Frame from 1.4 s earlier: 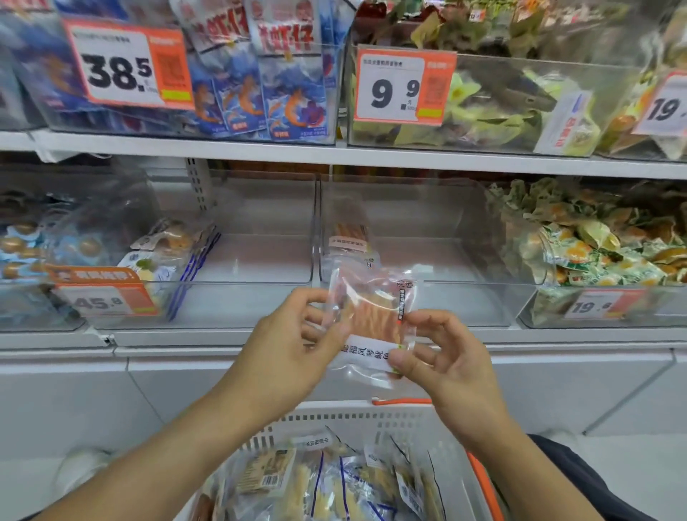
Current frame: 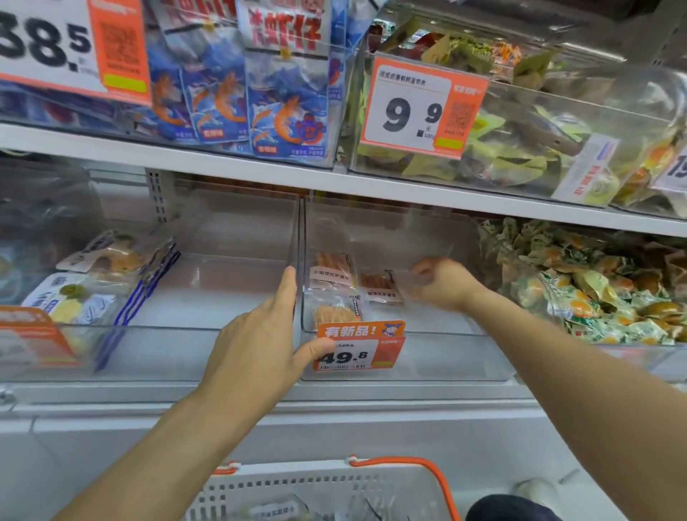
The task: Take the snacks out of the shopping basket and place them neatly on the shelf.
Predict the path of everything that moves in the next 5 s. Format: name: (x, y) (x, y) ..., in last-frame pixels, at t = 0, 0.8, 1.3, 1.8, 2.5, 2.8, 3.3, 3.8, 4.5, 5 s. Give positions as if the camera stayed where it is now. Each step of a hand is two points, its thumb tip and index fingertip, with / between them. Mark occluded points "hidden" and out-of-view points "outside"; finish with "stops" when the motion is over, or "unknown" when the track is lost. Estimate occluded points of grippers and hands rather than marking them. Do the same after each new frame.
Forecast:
blue-edged fish fillet packet: hidden outside outside outside (199, 272) (204, 294) (190, 286) (183, 276) (195, 280) (195, 280)
left hand: (341, 336)/(293, 254) outside outside outside (44, 323)/(36, 279) (71, 348)/(50, 316) (79, 341)/(44, 328) (75, 341)/(42, 319) outside outside
right hand: (403, 292)/(413, 272) outside outside (331, 516)/(345, 495) (201, 302)/(209, 303) (203, 296)/(200, 300) (179, 316)/(192, 282) (170, 282)/(185, 255) outside outside

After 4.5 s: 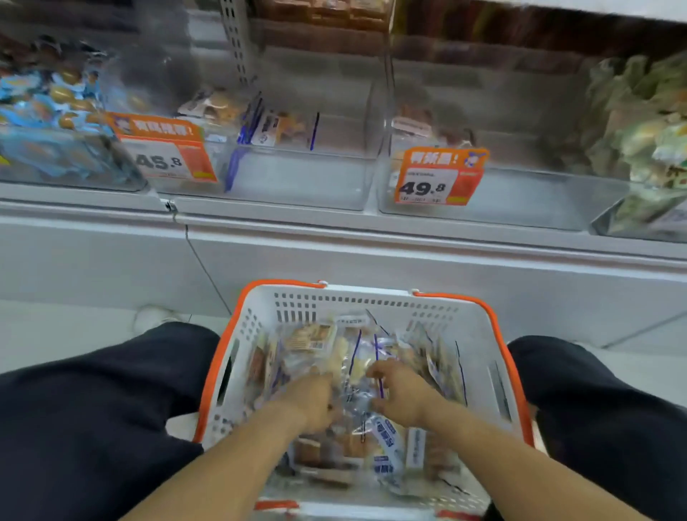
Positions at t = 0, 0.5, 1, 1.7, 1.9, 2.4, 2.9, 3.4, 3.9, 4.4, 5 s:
clear packet of brown snack strips: (349, 440) (355, 439) (382, 330) (598, 133) (555, 120) (466, 143) stops
blue-edged fish fillet packet: (388, 435) (388, 435) (388, 435) (388, 435) (388, 435) (388, 435) (388, 435) (388, 435) (396, 436) (417, 380) (421, 255)
left hand: (337, 409)/(333, 388) (342, 409)/(342, 404) (367, 336)/(368, 343) (436, 176)/(396, 106) (434, 185)/(392, 105) (422, 194)/(381, 118) (421, 197)/(383, 121) (392, 306)/(389, 312) (383, 429)/(379, 409) (391, 388)/(380, 392) (380, 254)/(369, 259)
right hand: (368, 399)/(369, 373) (373, 411)/(373, 421) (403, 299)/(408, 304) (600, 167)/(622, 149) (571, 125)/(597, 114) (467, 175)/(477, 155) (473, 162)/(498, 132) (451, 298)/(460, 276) (407, 422)/(415, 413) (432, 355)/(439, 371) (405, 302)/(443, 263)

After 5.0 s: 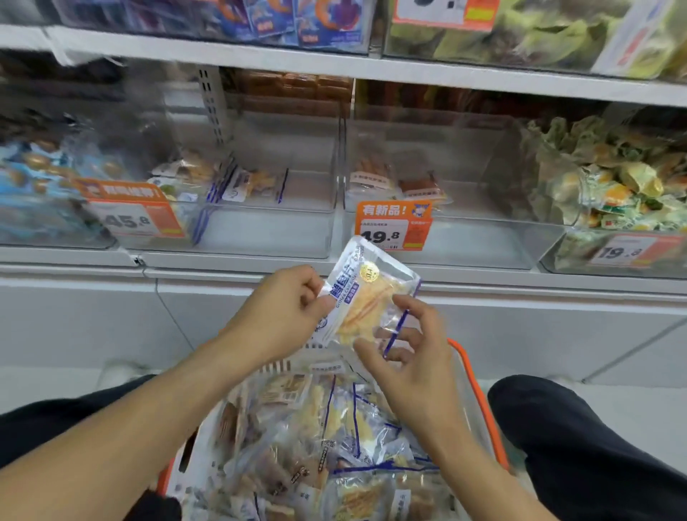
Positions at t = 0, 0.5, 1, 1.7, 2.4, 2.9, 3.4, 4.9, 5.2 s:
blue-edged fish fillet packet: (365, 295) (247, 146) (249, 178) stops
blue-edged fish fillet packet: hidden hidden hidden hidden hidden (344, 431) (356, 435) (249, 184) (254, 177)
left hand: (333, 296)/(323, 300) (177, 199)/(163, 171) (177, 226)/(173, 192) (179, 225)/(174, 191) (188, 204)/(164, 165) (317, 425)/(317, 417) (341, 455)/(334, 444) (226, 177)/(226, 182) (183, 186)/(162, 164)
right hand: (357, 341)/(391, 301) (257, 179)/(279, 147) (249, 206)/(260, 190) (233, 203)/(248, 182) (245, 139)/(246, 130) (363, 430)/(364, 419) (376, 450)/(377, 448) (256, 247)/(275, 205) (252, 189)/(271, 187)

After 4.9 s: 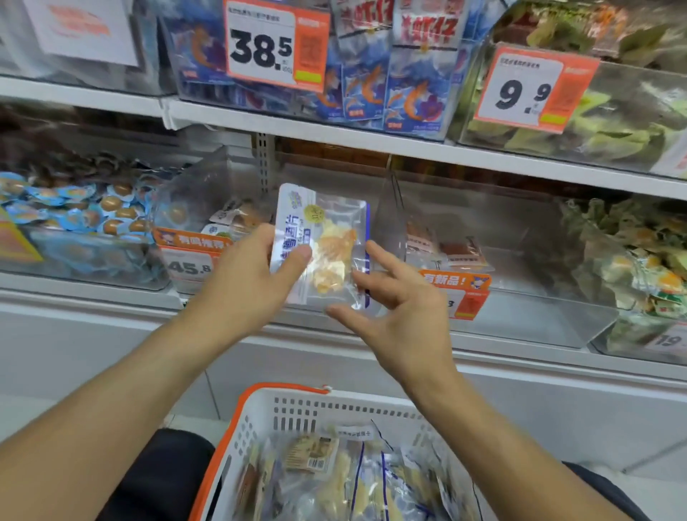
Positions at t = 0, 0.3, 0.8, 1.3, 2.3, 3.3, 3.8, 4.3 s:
blue-edged fish fillet packet: (322, 247) (310, 234) (299, 233) (297, 223) (298, 229) stops
blue-edged fish fillet packet: hidden hidden hidden hidden outside (392, 420) (342, 206) (301, 277)
left hand: (309, 243)/(303, 244) (254, 242)/(234, 219) (239, 272)/(231, 257) (239, 267)/(230, 257) outside (362, 397)/(370, 384) (250, 265)/(237, 230) (236, 268)/(220, 236)
right hand: (328, 311)/(347, 270) (310, 246)/(330, 246) (299, 251)/(307, 237) (297, 243)/(305, 221) outside (421, 440)/(427, 404) (378, 225)/(372, 202) (337, 269)/(350, 269)

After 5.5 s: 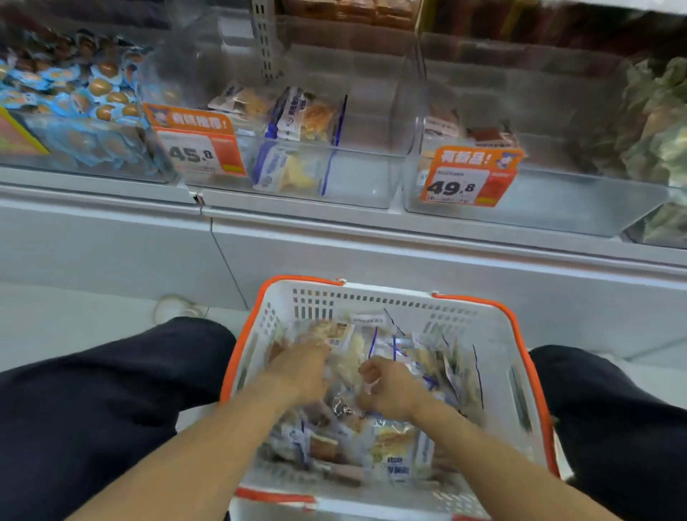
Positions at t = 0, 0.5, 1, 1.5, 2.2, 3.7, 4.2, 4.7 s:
clear packet of brown snack strips: (331, 406) (342, 410) (419, 326) (522, 235) (516, 130) (500, 134) stops
clear packet of brown snack strips: (438, 457) (438, 457) (438, 457) (438, 457) hidden hidden (444, 447) (440, 406)
left hand: (329, 377)/(329, 363) (329, 394)/(328, 390) (376, 326)/(380, 323) (463, 229)/(463, 224) (440, 186)/(408, 120) (436, 186)/(438, 157) (394, 439)/(384, 425) (417, 417)/(404, 408)
right hand: (354, 397)/(360, 376) (355, 401)/(353, 404) (443, 304)/(444, 309) (513, 270)/(513, 242) (518, 137)/(521, 136) (591, 132)/(591, 129) (440, 449)/(430, 411) (439, 395)/(442, 390)

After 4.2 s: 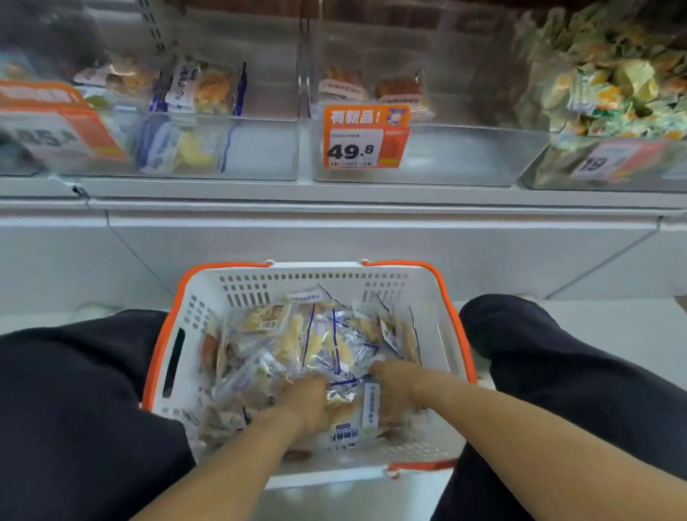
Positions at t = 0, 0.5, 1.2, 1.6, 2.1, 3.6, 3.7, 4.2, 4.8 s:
clear packet of brown snack strips: (385, 405) (378, 367) (369, 245) (423, 151) (469, 97) (416, 157) stops
left hand: (337, 408)/(327, 397) (355, 383)/(344, 376) (357, 278)/(358, 270) (396, 189)/(377, 182) (346, 159)/(311, 77) (333, 323)/(332, 326) (329, 364)/(329, 361) (334, 382)/(340, 357) (321, 352)/(319, 340)
right hand: (381, 408)/(372, 375) (374, 359)/(376, 353) (388, 269)/(385, 248) (436, 177)/(436, 167) (476, 88)/(489, 76) (377, 347)/(382, 327) (383, 384)/(383, 348) (337, 359)/(341, 376) (345, 346)/(350, 351)

